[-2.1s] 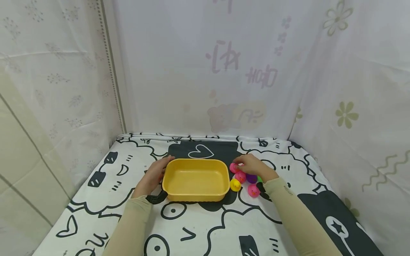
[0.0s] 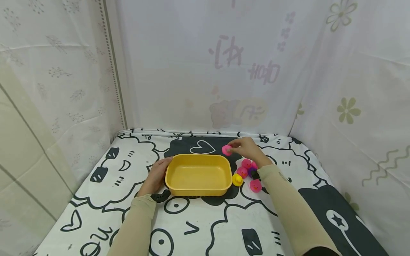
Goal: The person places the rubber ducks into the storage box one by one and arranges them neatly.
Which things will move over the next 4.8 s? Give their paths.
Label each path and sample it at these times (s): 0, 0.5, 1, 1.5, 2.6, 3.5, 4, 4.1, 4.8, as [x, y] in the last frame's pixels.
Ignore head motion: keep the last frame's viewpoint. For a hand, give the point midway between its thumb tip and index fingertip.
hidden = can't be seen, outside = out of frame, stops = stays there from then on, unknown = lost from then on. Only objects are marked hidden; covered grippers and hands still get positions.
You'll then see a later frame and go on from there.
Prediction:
pink rubber duck: [227, 150] [211, 149] [195, 154] [185, 165] [182, 170] stops
right hand: [222, 149] [206, 148] [189, 152] [178, 163] [175, 168] [174, 166] [175, 165] [176, 164] [200, 155]

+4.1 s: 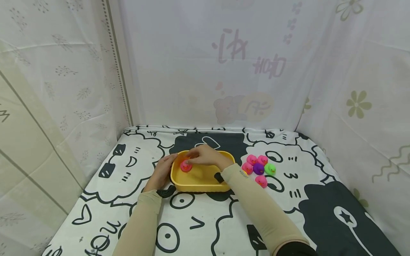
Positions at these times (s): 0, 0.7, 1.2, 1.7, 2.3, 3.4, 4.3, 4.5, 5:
right hand: [181, 161] [204, 152] [235, 150] [245, 156] [248, 156] [248, 159] [247, 159] stops

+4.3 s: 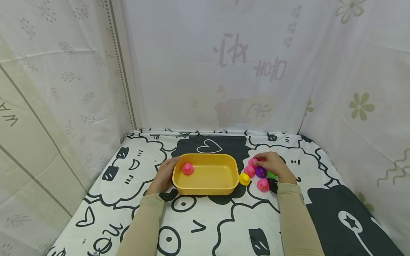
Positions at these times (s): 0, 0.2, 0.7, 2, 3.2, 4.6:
pink rubber duck: [253, 164] [253, 163] [252, 160] [228, 149] [200, 168] [199, 169]
right hand: [249, 161] [249, 161] [248, 158] [224, 147] [192, 166] [195, 163]

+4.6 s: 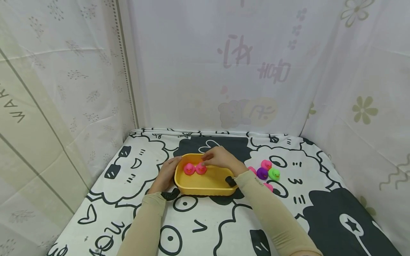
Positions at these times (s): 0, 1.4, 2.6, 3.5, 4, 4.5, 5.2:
right hand: [197, 163] [225, 148] [261, 160] stops

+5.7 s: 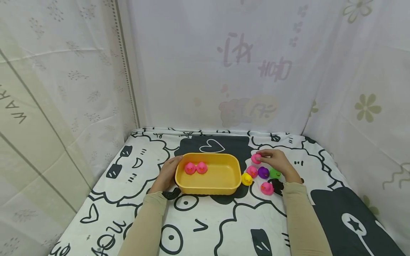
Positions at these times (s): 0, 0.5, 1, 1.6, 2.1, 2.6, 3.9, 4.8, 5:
pink rubber duck: [256, 159] [245, 153] [233, 152] [219, 158] [217, 162] [214, 167] stops
right hand: [253, 157] [241, 151] [227, 150] [213, 157] [210, 160] [206, 165] [207, 165] [235, 157] [246, 156]

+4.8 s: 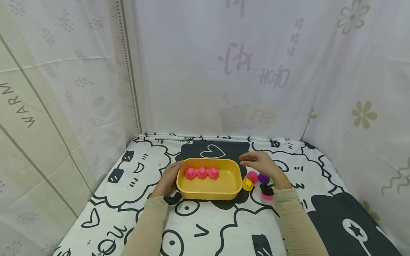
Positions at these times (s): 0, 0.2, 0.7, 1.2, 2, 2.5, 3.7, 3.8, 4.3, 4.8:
green rubber duck: [275, 177] [275, 177] [275, 177] [275, 177] [275, 177] [275, 177] [271, 165] [268, 164] [247, 159] [228, 167]
right hand: [236, 161] [246, 160] [266, 164] [268, 171] [270, 174] [271, 176] [269, 165] [266, 163] [244, 159] [222, 166]

